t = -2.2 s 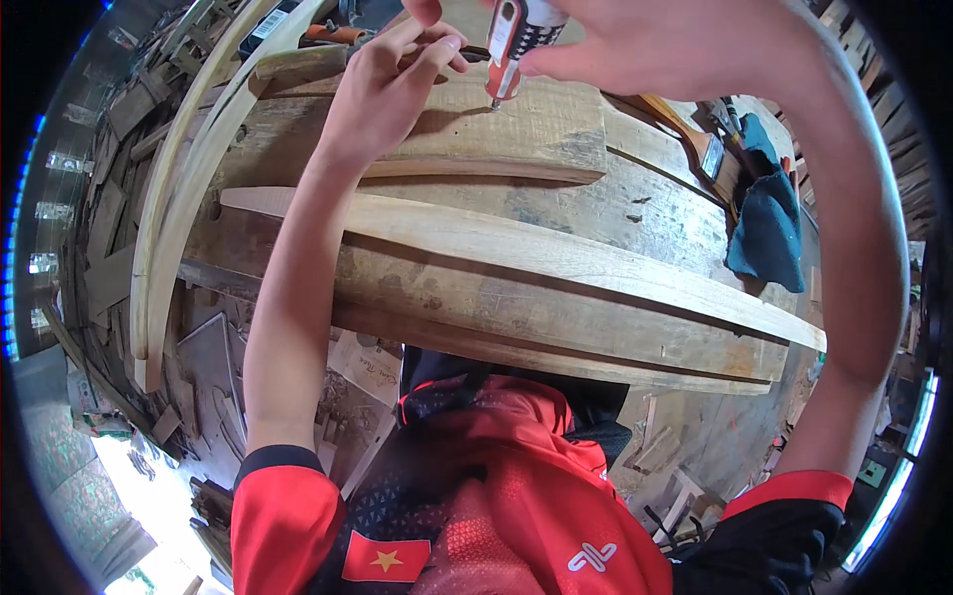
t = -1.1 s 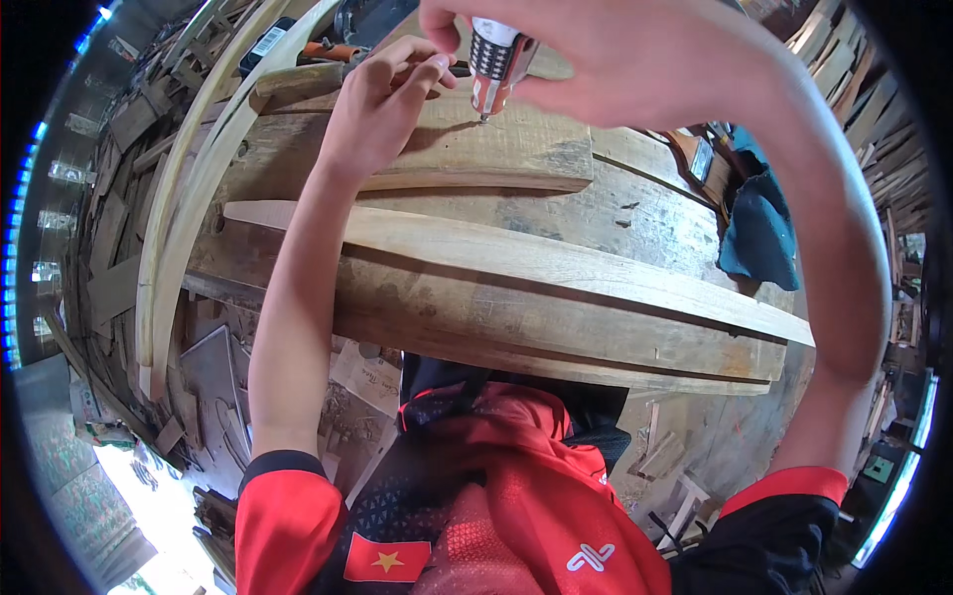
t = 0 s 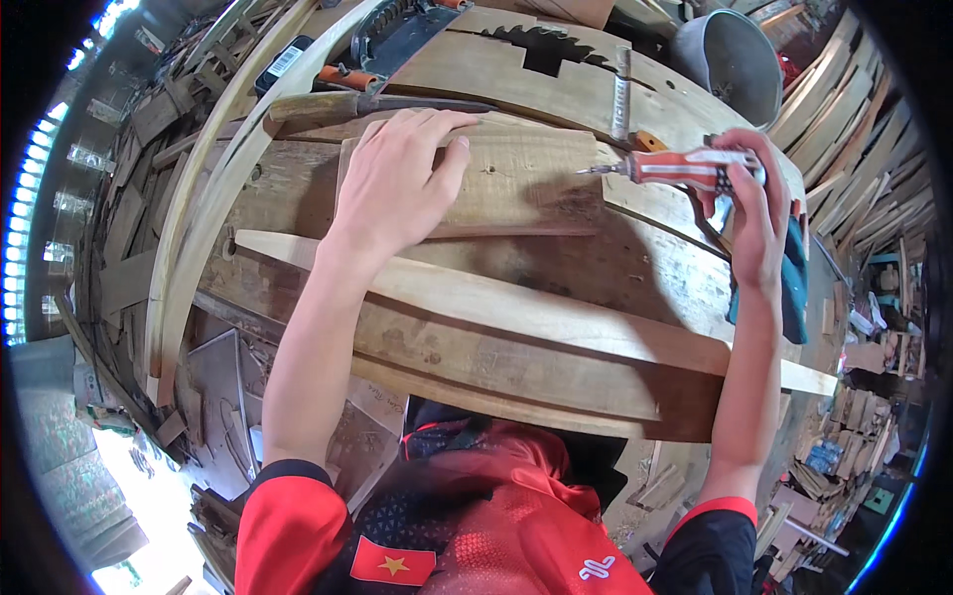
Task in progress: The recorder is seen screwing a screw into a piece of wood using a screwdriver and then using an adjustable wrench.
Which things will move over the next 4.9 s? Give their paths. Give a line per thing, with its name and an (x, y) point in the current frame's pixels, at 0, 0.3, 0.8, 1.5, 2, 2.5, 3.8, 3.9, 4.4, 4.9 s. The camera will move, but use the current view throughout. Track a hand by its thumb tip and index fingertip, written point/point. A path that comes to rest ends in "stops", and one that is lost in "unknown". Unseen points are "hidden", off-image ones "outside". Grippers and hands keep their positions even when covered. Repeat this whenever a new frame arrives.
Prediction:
stars-and-stripes screwdriver: (685, 168) (695, 176) (713, 203) (722, 215) (676, 221) (618, 177) (579, 115) (575, 118) (570, 122) (558, 125)
small metal screw: (584, 173) (607, 166) (620, 208) (628, 235) (561, 251) (501, 198) (487, 159) stops
left hand: (458, 141)/(466, 119) (448, 149)/(466, 126) (444, 159)/(464, 132) (458, 198)/(462, 139) (456, 186)/(462, 141) (441, 173)/(466, 135) (468, 181)/(483, 156) (469, 179)/(483, 157) (475, 174)/(481, 156) (473, 171)/(481, 150)
right hand: (734, 159)/(717, 143) (740, 172)/(723, 151) (760, 195)/(743, 171) (762, 203)/(747, 179) (725, 200)/(714, 177) (654, 157)/(675, 134) (597, 88)/(613, 77) (591, 82)/(612, 81) (593, 86)/(610, 94) (597, 87)/(613, 91)

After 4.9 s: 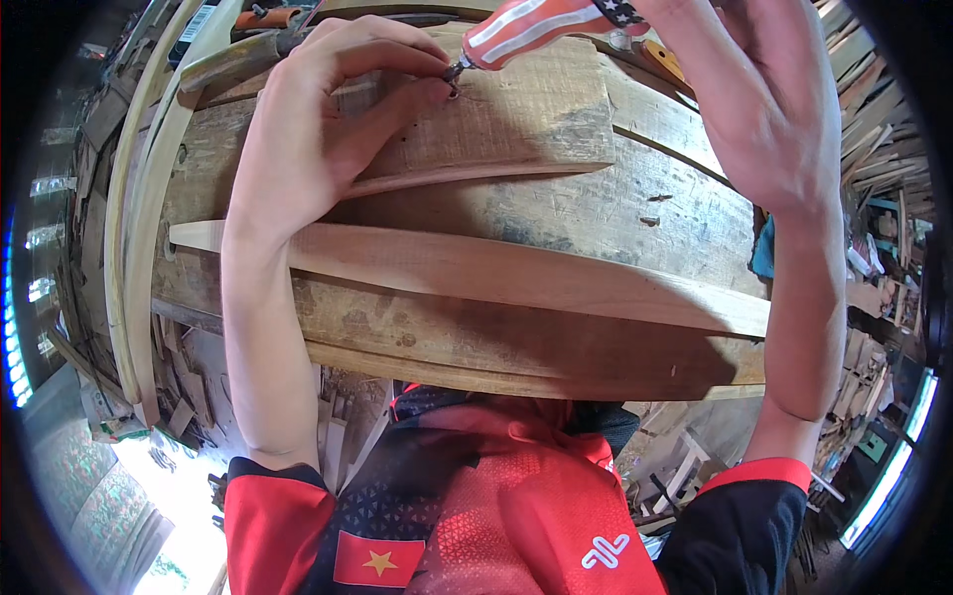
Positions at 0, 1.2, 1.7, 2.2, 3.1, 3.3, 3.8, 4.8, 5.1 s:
stars-and-stripes screwdriver: (548, 19) (590, 40) (508, 61) (508, 21) (486, 42) (493, 44) (473, 48) (447, 30) outside
small metal screw: (450, 82) (468, 86) (455, 91) (486, 59) (462, 72) (470, 74) (457, 90) (432, 102) (438, 110)
left hand: (429, 94)/(439, 65) (429, 89)/(465, 59) (425, 91)/(459, 62) (437, 111)/(443, 83) (450, 81)/(456, 72) (456, 78)/(464, 66) (421, 76)/(441, 50) (464, 71)/(480, 33) (450, 65)/(466, 40)
right hand: outside outside outside/(667, 6) unknown

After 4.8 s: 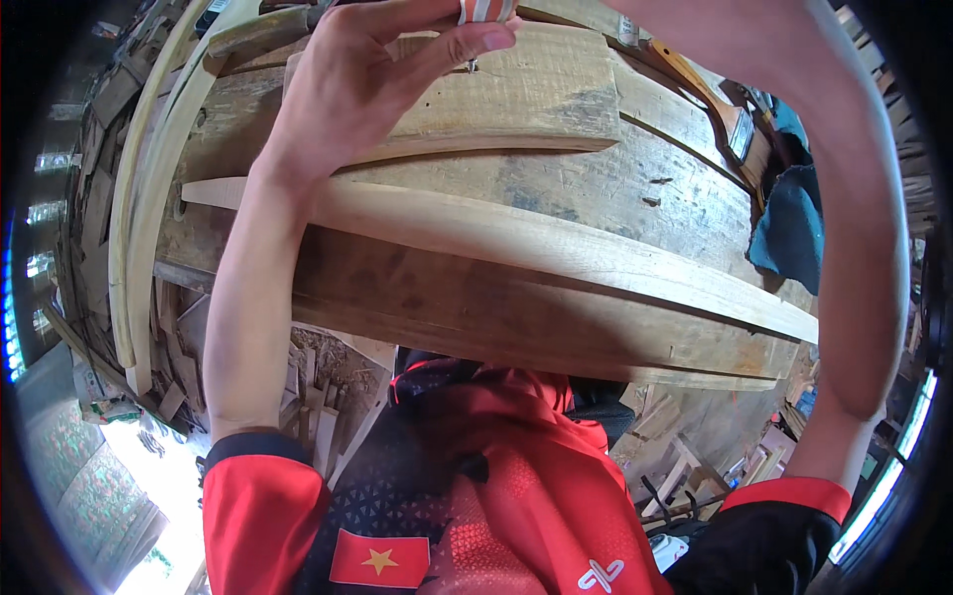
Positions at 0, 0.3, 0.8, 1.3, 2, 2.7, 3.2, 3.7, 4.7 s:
stars-and-stripes screwdriver: (487, 10) outside outside outside outside outside outside outside outside
left hand: (496, 49)/(511, 20) (483, 45)/(497, 27) (499, 42)/(475, 13) (510, 43)/(506, 2) (544, 43)/(530, 12) (527, 57)/(520, 3) (526, 58)/(508, 17) (540, 49)/(518, 1) (540, 54)/(502, 13)

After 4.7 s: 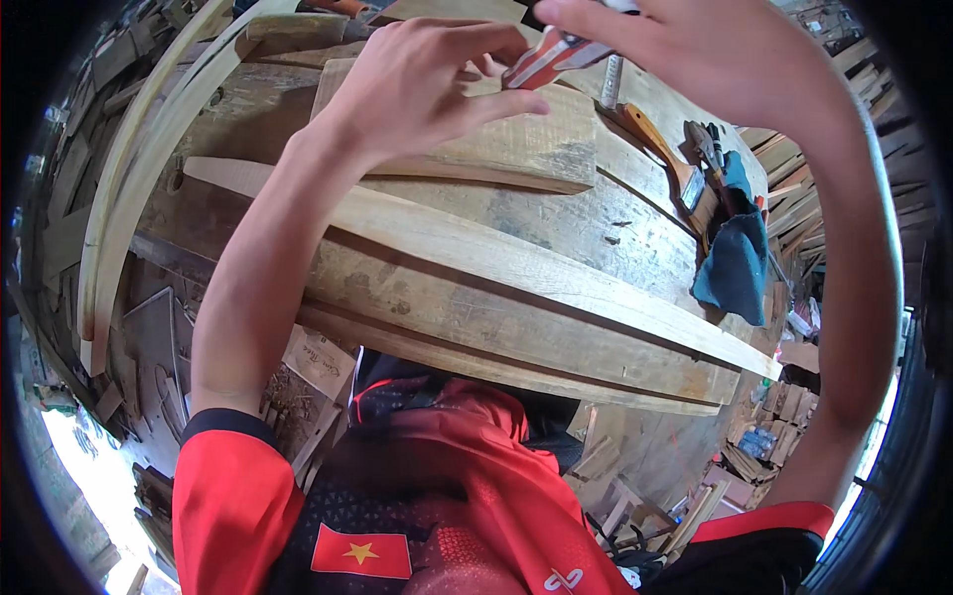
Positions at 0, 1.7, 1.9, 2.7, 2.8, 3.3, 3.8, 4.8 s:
stars-and-stripes screwdriver: (558, 54) (547, 62) (545, 29) (566, 46) (569, 62) (574, 68) (538, 84) (535, 16)
short wide wooden board: (469, 141) (469, 141) (469, 141) (469, 141) (469, 141) (466, 135) (434, 136) (532, 147)
left hand: (539, 105)/(514, 65) (522, 114)/(514, 59) (508, 106)/(498, 67) (508, 79)/(532, 38) (496, 62)/(525, 36) (452, 57)/(462, 45) (450, 52)/(456, 40) (584, 32)/(547, 34)
right hand: (570, 4)/(642, 17) (668, 36)/(682, 14) (647, 66)/(651, 17) (593, 78)/(631, 29) (543, 69)/(630, 49) (589, 82)/(582, 35) (565, 104)/(553, 52) (687, 187)/(693, 162)

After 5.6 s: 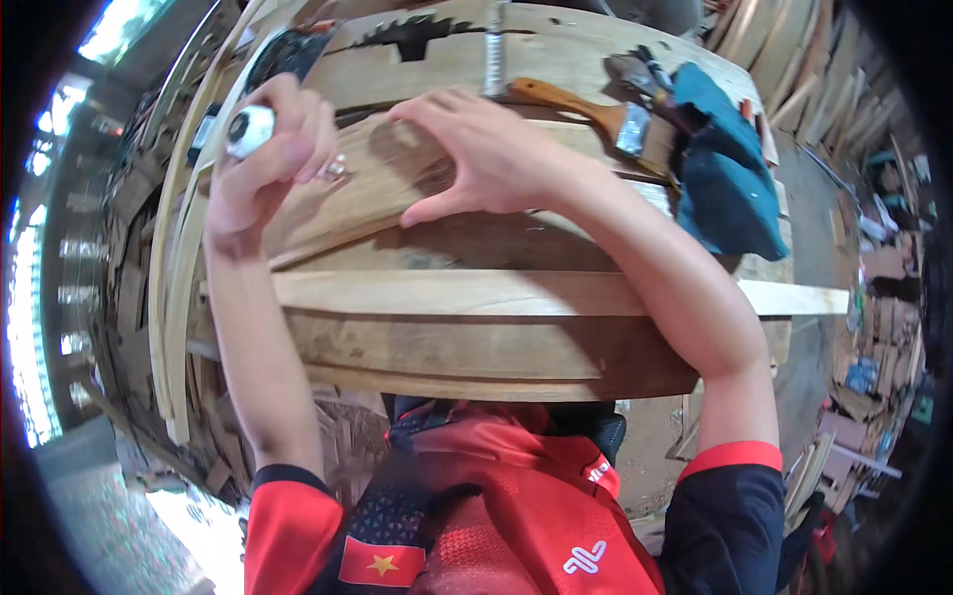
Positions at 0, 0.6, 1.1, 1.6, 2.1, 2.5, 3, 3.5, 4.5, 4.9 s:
stars-and-stripes screwdriver: (268, 141) (273, 153) (292, 145) (299, 149) stops
adjustable wrench: (649, 92) (653, 95) (657, 98) (596, 127) (567, 201) (550, 222) (553, 227) (551, 245) (539, 250) (542, 253)
left hand: (297, 145)/(280, 148) (294, 100)/(283, 135) (340, 135)/(314, 63) (484, 207)/(499, 169) (416, 158)/(433, 118) (500, 216)/(511, 195) (515, 220)/(457, 157) (520, 244)/(472, 155) (516, 262)/(502, 239) (509, 262)/(502, 240)
right hand: (411, 218)/(402, 111) (499, 85)/(513, 59) (659, 111)/(678, 102) (591, 158)/(604, 126) (548, 230)/(569, 201) (551, 262)/(572, 221) (557, 264)/(576, 223) (555, 277)/(573, 242) (554, 282)/(564, 247) (556, 282)/(565, 250)

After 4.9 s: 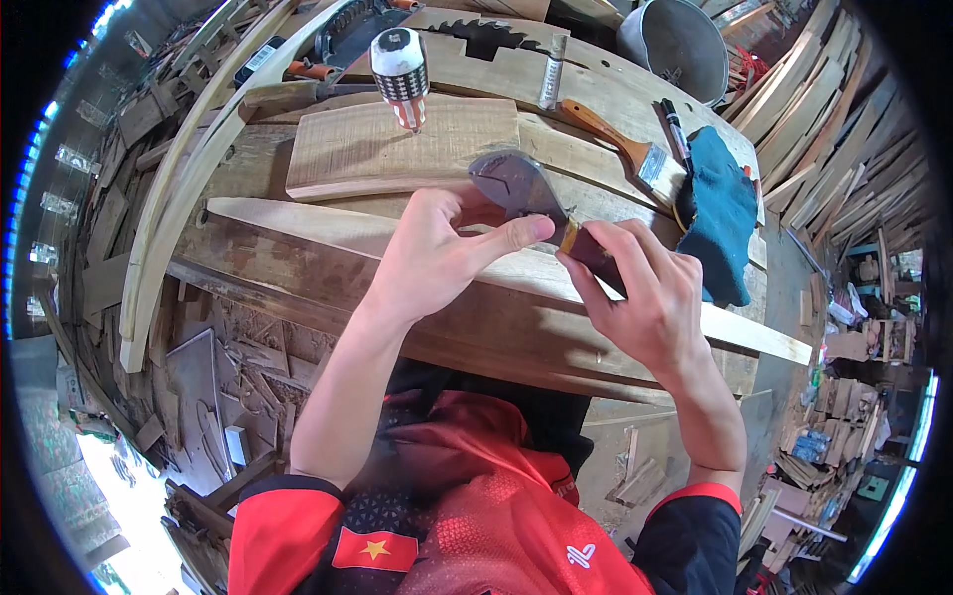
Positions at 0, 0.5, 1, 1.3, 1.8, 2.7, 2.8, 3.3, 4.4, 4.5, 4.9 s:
adjustable wrench: (567, 234) (555, 247) (564, 247) (561, 255) (567, 251) (565, 255) (567, 255) (579, 251) (575, 263) (574, 262) (574, 251)
left hand: (545, 230)/(533, 217) (547, 249)/(542, 218) (536, 241)/(532, 222) (532, 244)/(525, 242) (542, 246)/(529, 232) (540, 247)/(527, 242) (537, 244)/(528, 241) (507, 205)/(513, 211) (509, 205)/(511, 207) (509, 204)/(510, 205) (544, 224)/(535, 196)
right hand: (573, 262)/(592, 230) (562, 270)/(579, 243) (565, 270)/(583, 243) (562, 278)/(579, 249) (566, 275)/(584, 245) (566, 279)/(583, 248) (567, 279)/(585, 249) (579, 273)/(599, 245) (534, 249)/(543, 248) (536, 244)/(543, 246) (566, 236)/(547, 208)

